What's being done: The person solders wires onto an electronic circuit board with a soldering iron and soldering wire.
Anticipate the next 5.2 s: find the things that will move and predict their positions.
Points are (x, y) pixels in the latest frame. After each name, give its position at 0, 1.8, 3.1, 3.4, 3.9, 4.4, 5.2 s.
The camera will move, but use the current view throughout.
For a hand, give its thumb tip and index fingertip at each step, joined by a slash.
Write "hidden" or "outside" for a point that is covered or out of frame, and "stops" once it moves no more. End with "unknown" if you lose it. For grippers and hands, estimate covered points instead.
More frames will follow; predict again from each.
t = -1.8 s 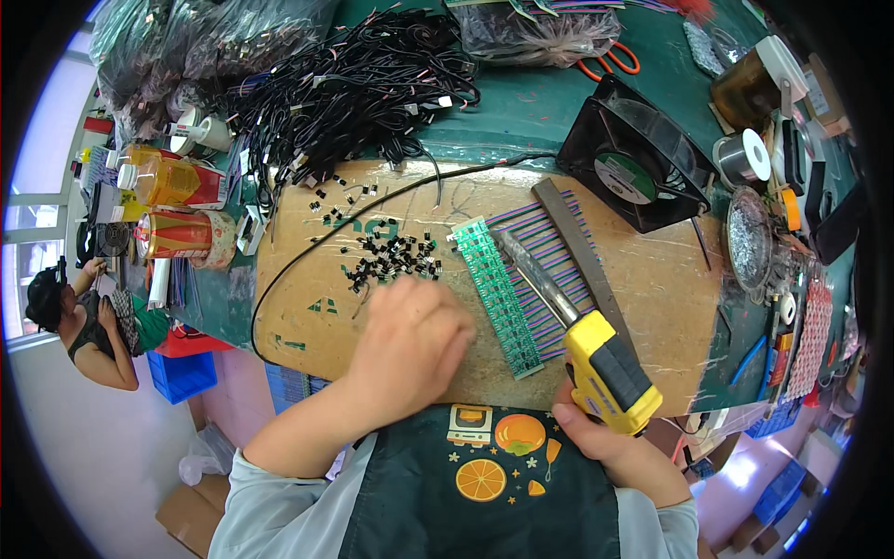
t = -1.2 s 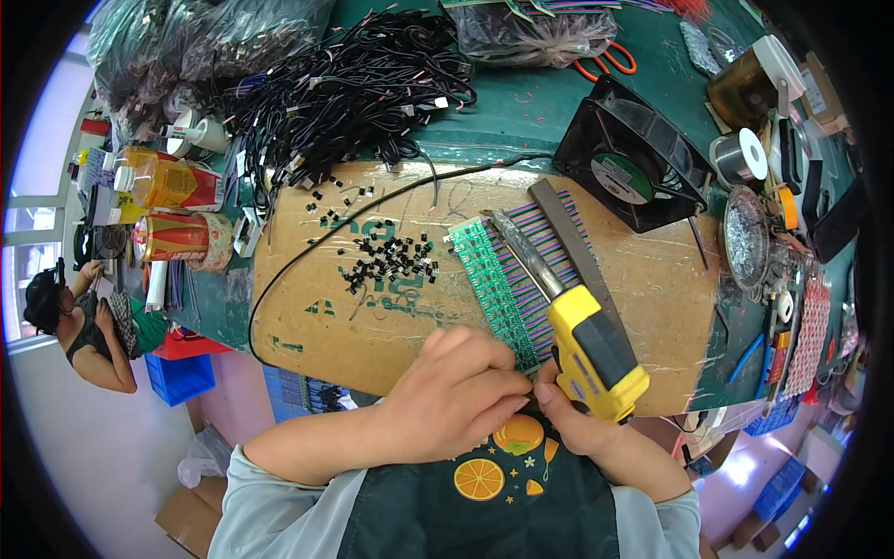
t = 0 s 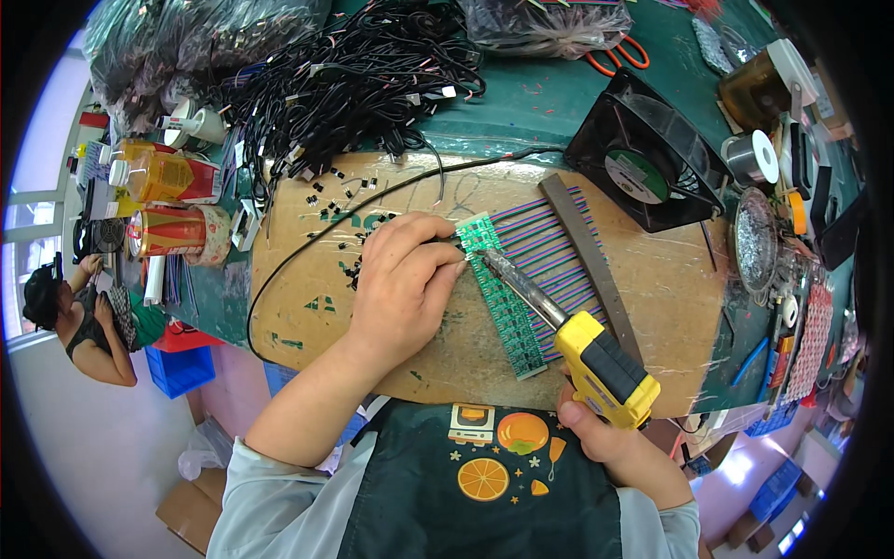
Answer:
small black component: hidden hidden hidden (542, 409) (506, 337) (471, 271) (471, 271)
left hand: (454, 266)/(453, 257) (456, 266)/(455, 258) (485, 392)/(506, 386) (515, 430)/(539, 410) (502, 372)/(512, 364) (459, 277)/(459, 269) (461, 277)/(459, 268)
right hand: (553, 411)/(561, 380) (557, 409)/(569, 363) (542, 421)/(551, 409) (539, 410)/(543, 394) (550, 408)/(553, 391) (558, 426)/(564, 374) (555, 417)/(565, 383)

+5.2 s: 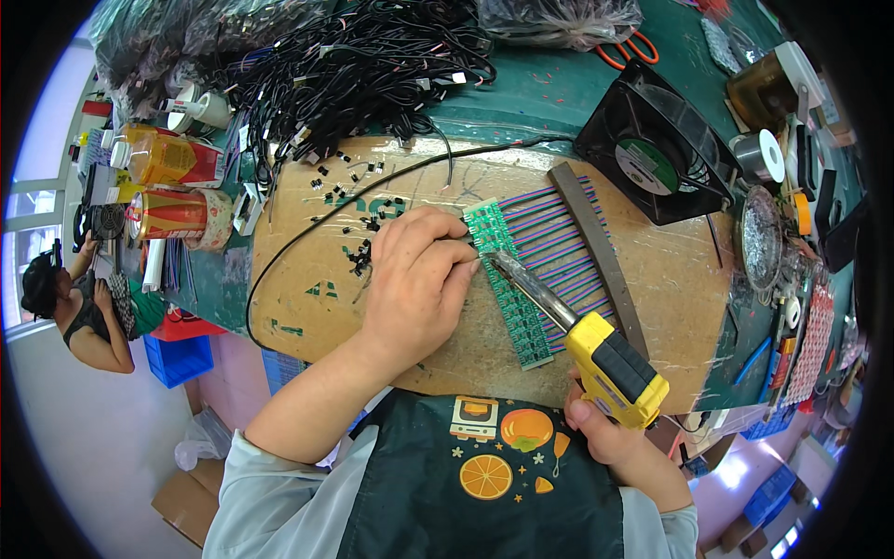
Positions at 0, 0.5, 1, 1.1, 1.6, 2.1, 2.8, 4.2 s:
yellow soldering gun: (601, 355) (602, 356) (607, 358) (618, 364) (775, 410) (687, 390) (592, 348) (603, 366)
small black component: hidden hidden hidden hidden hidden (444, 247) (547, 408) (482, 272)
left hand: (467, 265)/(466, 255) (467, 264)/(467, 256) (467, 265)/(467, 257) (469, 266)/(468, 257) (452, 267)/(450, 254) (433, 256)/(429, 246) (528, 421)/(545, 410) (469, 276)/(469, 269)
right hand: (559, 410)/(570, 376) (562, 410)/(572, 377) (567, 414)/(575, 366) (577, 419)/(583, 368) (737, 401)/(752, 370) (636, 429)/(651, 369) (546, 405)/(546, 388) (560, 425)/(571, 379)

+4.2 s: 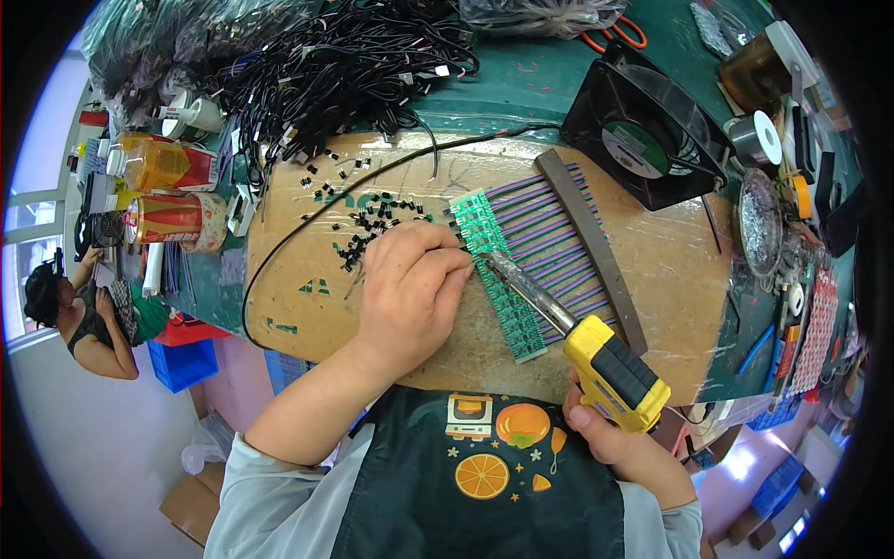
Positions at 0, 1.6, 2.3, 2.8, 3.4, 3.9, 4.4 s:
yellow soldering gun: (601, 358) (602, 360) (626, 364) (637, 362) (635, 360) (620, 366) (577, 336)
small black component: hidden hidden hidden hidden hidden (470, 323) (539, 390)
left hand: (459, 269)/(458, 261) (463, 267)/(462, 261) (462, 266)/(461, 260) (390, 255)/(386, 246) (415, 273)/(410, 266) (464, 328)/(457, 314) (525, 403)/(535, 387)
right hand: (558, 419)/(568, 371) (560, 416)/(569, 391) (577, 421)/(583, 365) (588, 419)/(592, 357) (585, 417)/(589, 356) (561, 416)/(569, 400) (531, 400)/(541, 359)

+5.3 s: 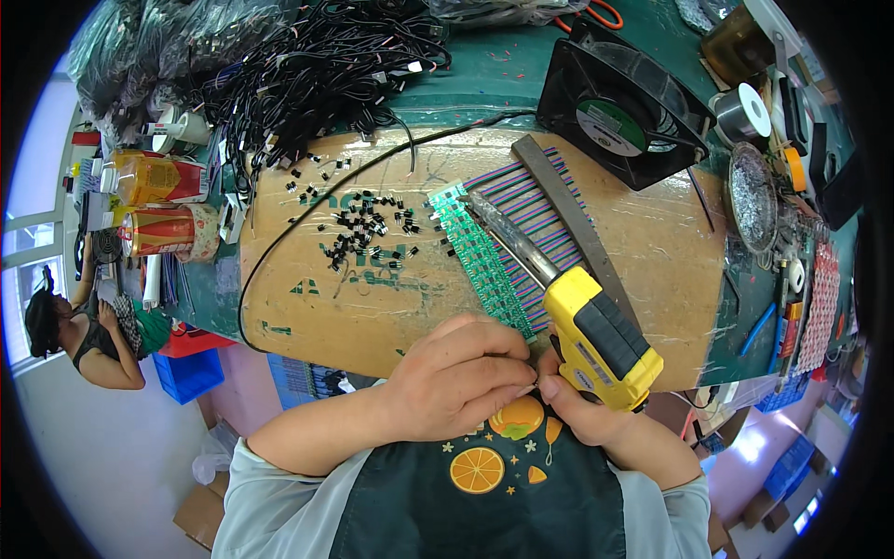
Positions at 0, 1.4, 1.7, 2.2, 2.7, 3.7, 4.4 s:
yellow soldering gun: (585, 320) (599, 354) (598, 354) (601, 354) (601, 356) (626, 354) (628, 349)
small black component: (536, 382) (463, 266) stops
left hand: (520, 389)/(527, 375) (452, 269)/(447, 263) stops
right hand: (539, 382)/(539, 369) (558, 414)/(567, 376) (559, 411)/(570, 394) (562, 413)/(570, 386) (563, 411)/(570, 394) (583, 416)/(581, 355) (590, 412)/(582, 351)

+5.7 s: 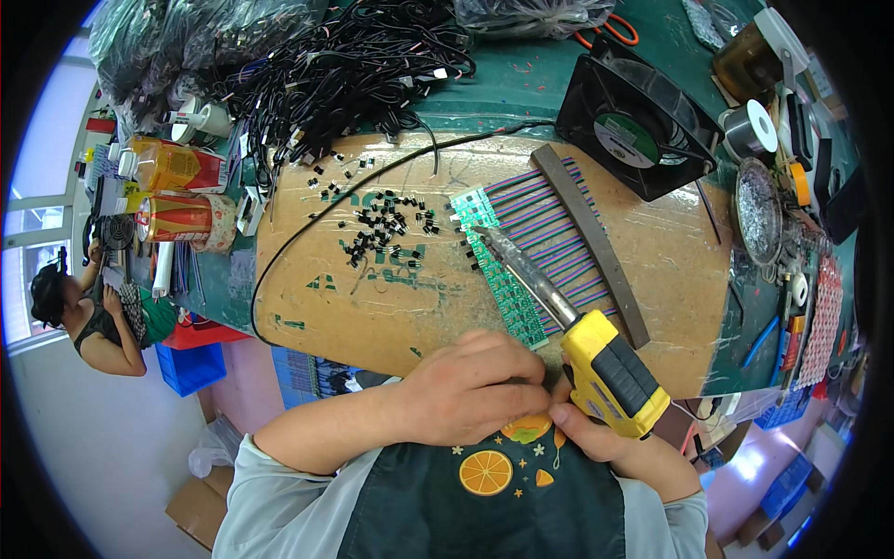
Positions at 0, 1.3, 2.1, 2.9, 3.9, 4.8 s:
yellow soldering gun: (601, 358) (607, 373) (612, 375) (617, 374) (665, 374) (702, 394)
small black component: (549, 400) (484, 278) hidden (484, 279) hidden (480, 278)
left hand: (525, 404)/(541, 397) (474, 285)/(474, 278) unknown
right hand: (548, 412)/(551, 405) (566, 425)/(573, 406) (567, 428)/(574, 407) (574, 427)/(583, 376) (606, 424)/(617, 371) (648, 425)/(665, 367)

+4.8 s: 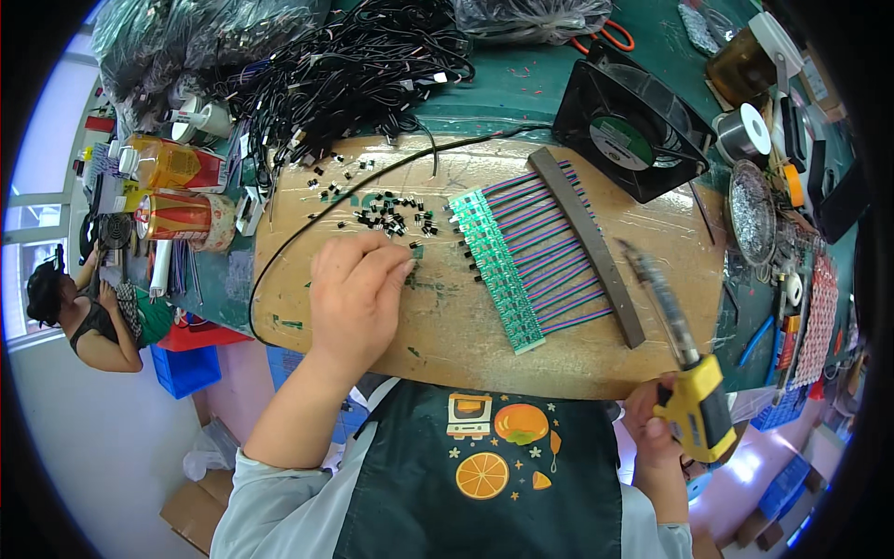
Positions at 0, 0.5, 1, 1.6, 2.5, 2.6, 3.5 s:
yellow soldering gun: (697, 393) (640, 369) (641, 365) (640, 365) (597, 367) (583, 367) (600, 341)
small black component: hidden hidden hidden hidden (515, 388) (535, 405) (538, 381)
left hand: (405, 266)/(402, 258) (409, 238)/(402, 224) (422, 300)/(426, 289) (420, 295)/(417, 288) (496, 381)/(500, 373) (523, 411)/(526, 395) (516, 389)/(529, 379)
right hand: (643, 424)/(659, 367) (585, 411)/(590, 399) (584, 419)/(593, 358) (584, 417)/(593, 356) (539, 418)/(546, 399) (532, 419)/(537, 388) (552, 395)/(553, 386)

